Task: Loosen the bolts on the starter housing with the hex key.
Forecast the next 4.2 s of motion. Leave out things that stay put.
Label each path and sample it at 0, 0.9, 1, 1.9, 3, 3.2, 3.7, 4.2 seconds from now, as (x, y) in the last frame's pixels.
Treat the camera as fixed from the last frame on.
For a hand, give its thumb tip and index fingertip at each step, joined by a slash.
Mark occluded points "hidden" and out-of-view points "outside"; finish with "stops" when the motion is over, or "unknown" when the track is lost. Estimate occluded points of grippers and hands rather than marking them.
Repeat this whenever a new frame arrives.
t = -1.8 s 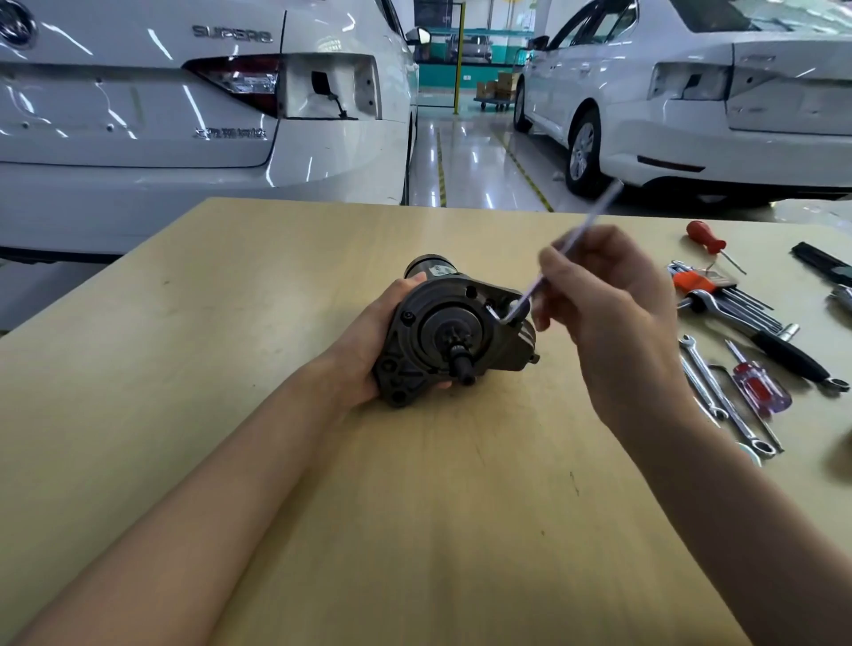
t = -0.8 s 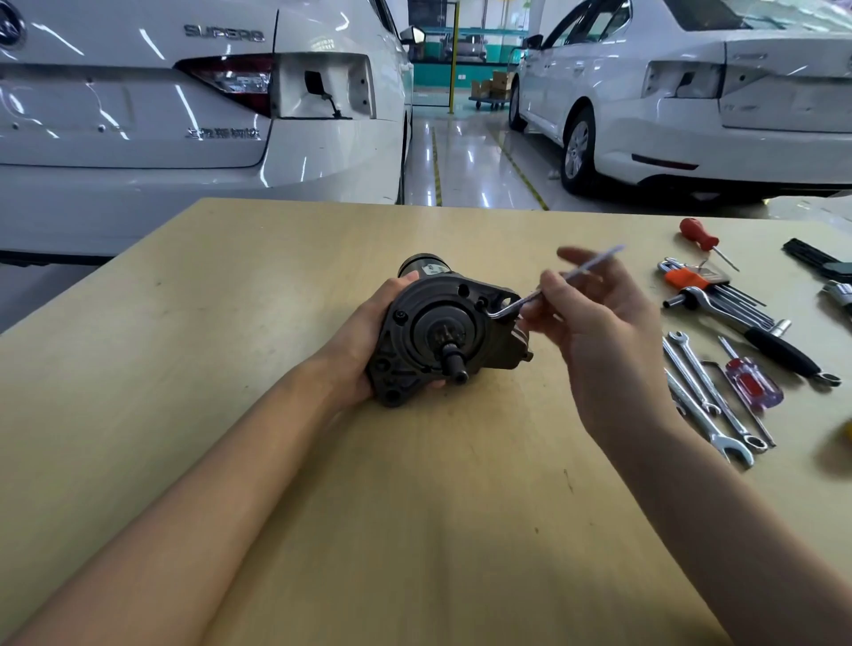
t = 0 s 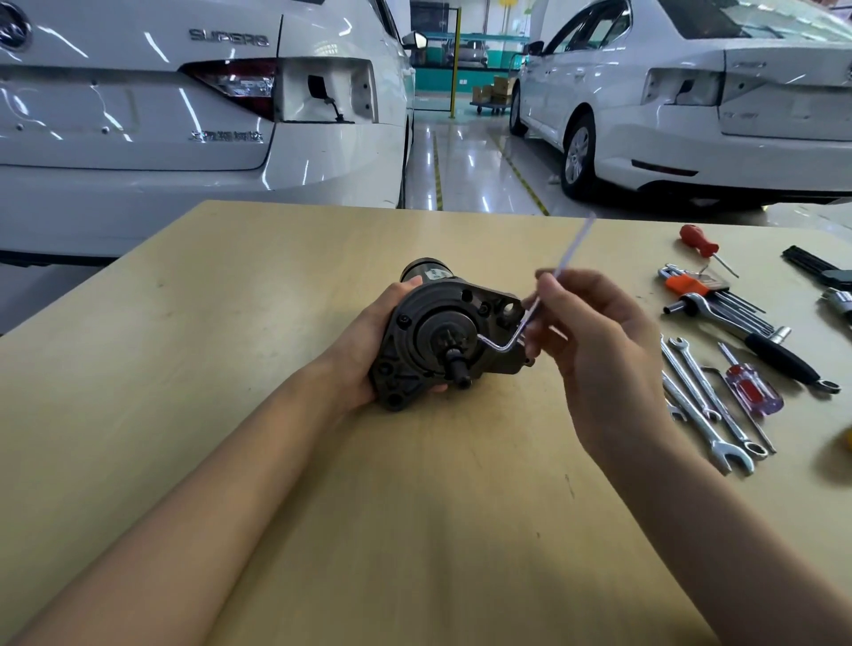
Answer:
silver L-shaped hex key: (541, 296) (547, 319) (547, 317) (420, 260) (530, 376) (532, 380) (521, 378) (530, 370)
right hand: (533, 282)/(534, 280) (548, 310)/(552, 309) (548, 307)/(550, 306) (440, 295)/(418, 273) (517, 357)/(487, 359) (517, 363)/(486, 367) (506, 352)/(473, 358) (512, 331)/(502, 356)

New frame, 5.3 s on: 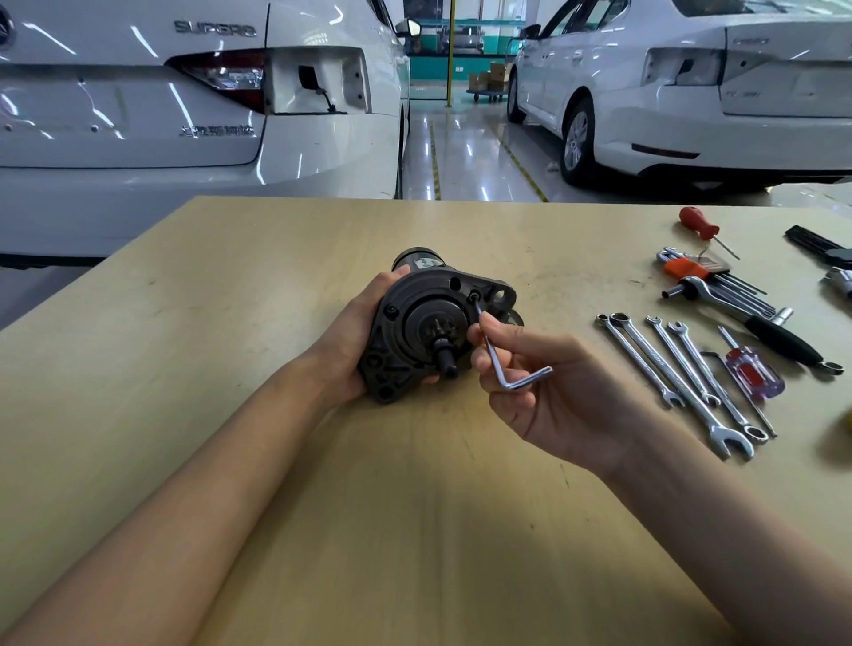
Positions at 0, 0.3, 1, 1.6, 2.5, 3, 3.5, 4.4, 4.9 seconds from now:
silver L-shaped hex key: (497, 360) (502, 358) (500, 362) (502, 353) (508, 356) (545, 428) (531, 371) (531, 353) (529, 354)
left hand: (412, 266)/(461, 309) (411, 266)/(458, 307) (409, 265)/(457, 305) (401, 238)/(399, 209) (430, 249)/(478, 240) (436, 265)/(479, 240) (440, 264)/(477, 241) (431, 253)/(474, 241) (434, 256)/(481, 242)
right hand: (478, 331)/(476, 337) (484, 326)/(463, 327) (487, 323)/(467, 330) (483, 330)/(479, 333) (483, 343)/(479, 332) (509, 312)/(477, 337) (494, 309)/(472, 356) (499, 297)/(477, 323) (489, 300)/(481, 324)

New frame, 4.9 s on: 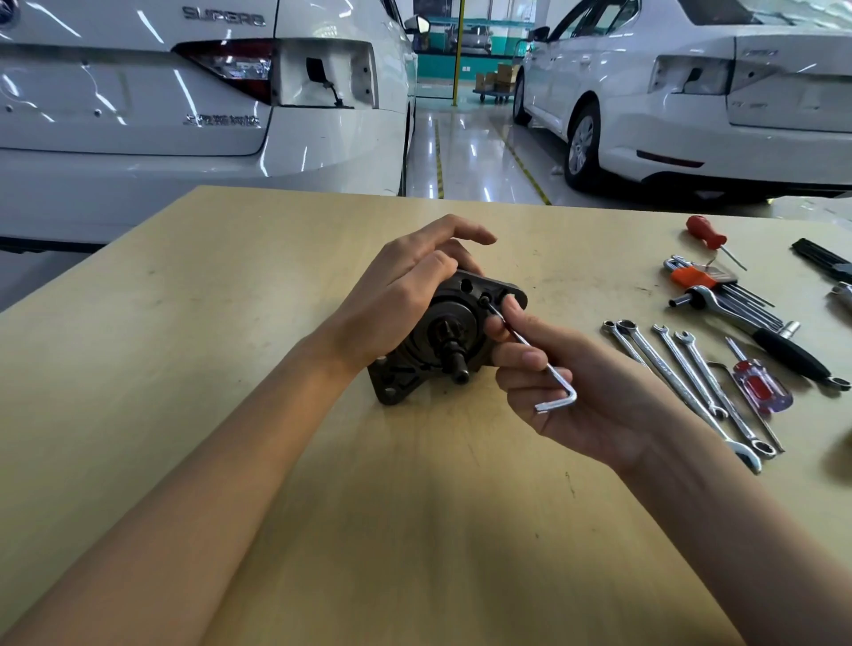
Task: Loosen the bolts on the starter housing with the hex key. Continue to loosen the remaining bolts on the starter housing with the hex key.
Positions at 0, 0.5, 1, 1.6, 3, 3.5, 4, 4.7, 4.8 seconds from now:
silver L-shaped hex key: (542, 361) (533, 356) (504, 354) (527, 360) (518, 306) (587, 344) (593, 347) (586, 291) (557, 284)
dark housing bolt: (486, 300) (486, 300) (486, 300) (486, 300) (489, 300) (599, 383) (603, 380) (614, 374) hidden
left hand: (446, 257)/(493, 243) (454, 253)/(485, 249) (453, 257)/(478, 290) (452, 256)/(478, 291) (462, 271)/(488, 282) (464, 270)/(488, 285) (462, 269)/(487, 285) (424, 338)/(426, 273) (418, 335)/(428, 276)
right hand: (502, 303)/(493, 328) (503, 316)/(485, 318) (499, 329)/(461, 321) (518, 336)/(490, 325) (492, 311)/(500, 314) (587, 369)/(605, 368) (595, 364)/(606, 370) (603, 264)/(578, 261) (594, 260)/(575, 254)

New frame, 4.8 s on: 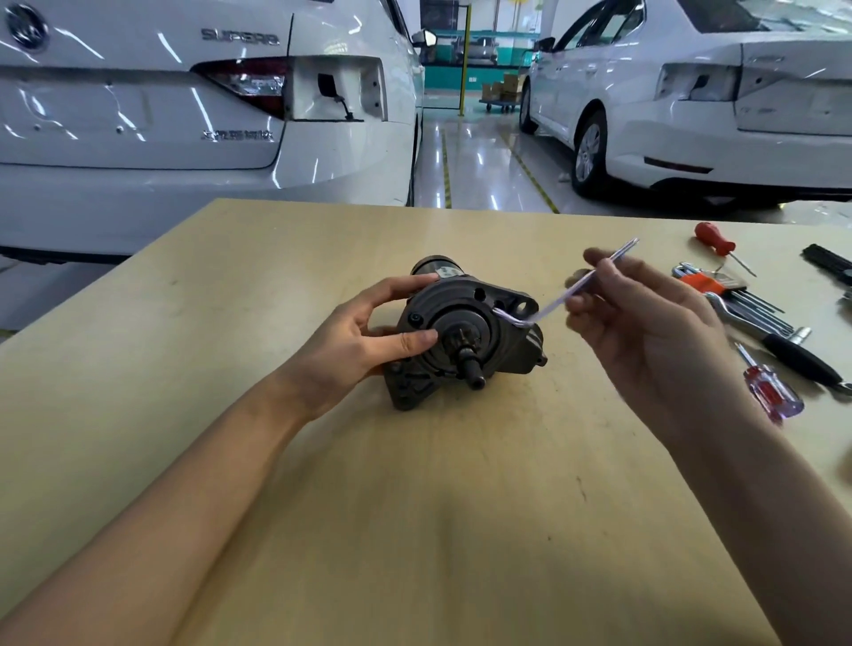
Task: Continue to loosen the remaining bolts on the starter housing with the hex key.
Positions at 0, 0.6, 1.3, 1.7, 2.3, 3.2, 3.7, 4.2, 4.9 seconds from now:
silver L-shaped hex key: (566, 293) (509, 315) (509, 318) (508, 317) (508, 317) (483, 272) (404, 239) (315, 337) (505, 311)
black starter motor: (462, 332) (470, 333) (470, 335) (470, 334) (471, 334) (472, 333) (447, 352) (500, 305) (467, 332)
left hand: (431, 343)/(440, 285) (459, 352)/(452, 282) (449, 347)/(456, 283) (446, 346)/(454, 282) (449, 348)/(454, 282) (439, 331)/(447, 286) (389, 307)/(434, 312) (353, 287)/(403, 289) (420, 307)/(440, 278)
right hand: (601, 269)/(583, 263) (547, 301)/(532, 302) (547, 305)/(536, 309) (547, 306)/(538, 309) (543, 307)/(535, 310) (494, 247)/(498, 239) (397, 261)/(372, 234) (354, 346)/(336, 343) (546, 277)/(530, 293)

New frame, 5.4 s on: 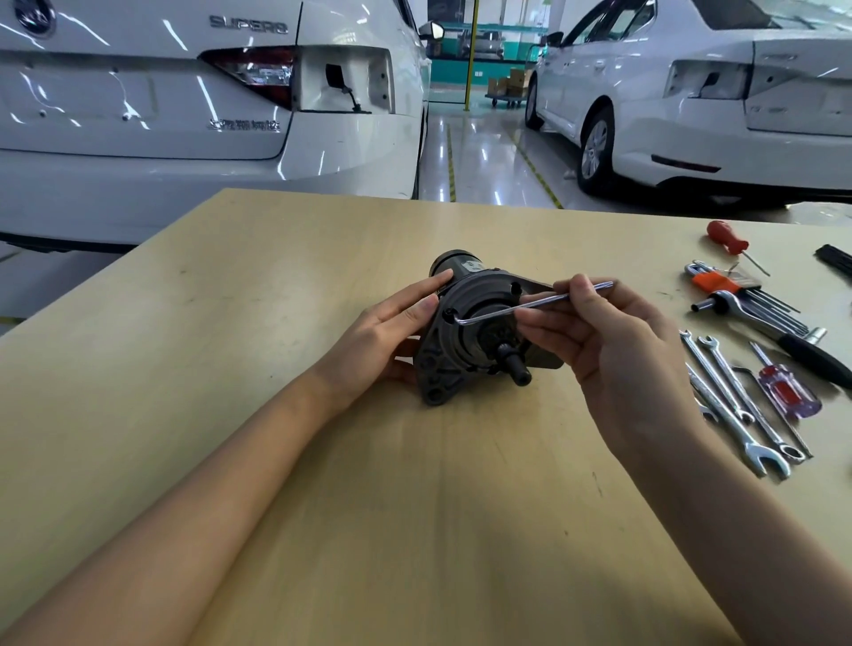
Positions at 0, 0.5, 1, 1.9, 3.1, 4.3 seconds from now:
silver L-shaped hex key: (528, 305) (527, 310) (526, 309) (465, 233) (529, 305) (528, 285)
left hand: (436, 302)/(457, 276) (436, 300)/(457, 275) (454, 325)/(456, 271) (425, 282)/(455, 284) (405, 284)/(438, 295) (457, 327)/(463, 282)
right hand: (573, 277)/(554, 292) (571, 284)/(553, 296) (567, 291)/(558, 306) (443, 237)/(434, 199) (560, 283)/(562, 288) (545, 256)/(544, 267)

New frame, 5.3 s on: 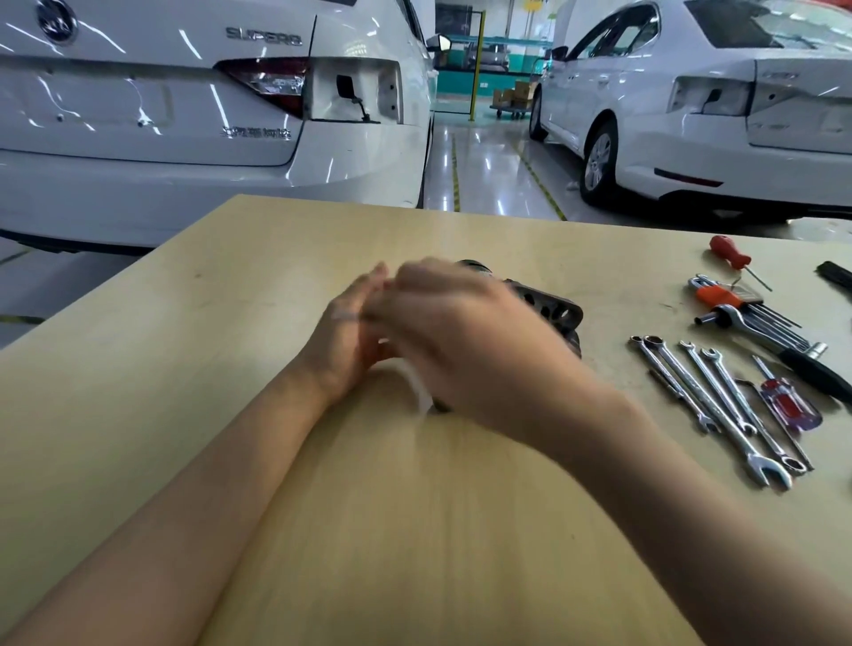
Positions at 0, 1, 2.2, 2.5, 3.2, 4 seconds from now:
silver L-shaped hex key: (349, 317) (537, 317) (338, 309) (342, 358) (538, 312) (487, 250)
black starter motor: (532, 309) (493, 334) (509, 326) (513, 324) (495, 335) (485, 341)
left hand: (398, 278)/(434, 291) (450, 309)/(458, 293) unknown
right hand: (410, 296)/(393, 292) (567, 295)/(565, 302) (371, 322)/(361, 324) (384, 355)/(366, 354) (580, 279)/(587, 296) (464, 250)/(466, 222)

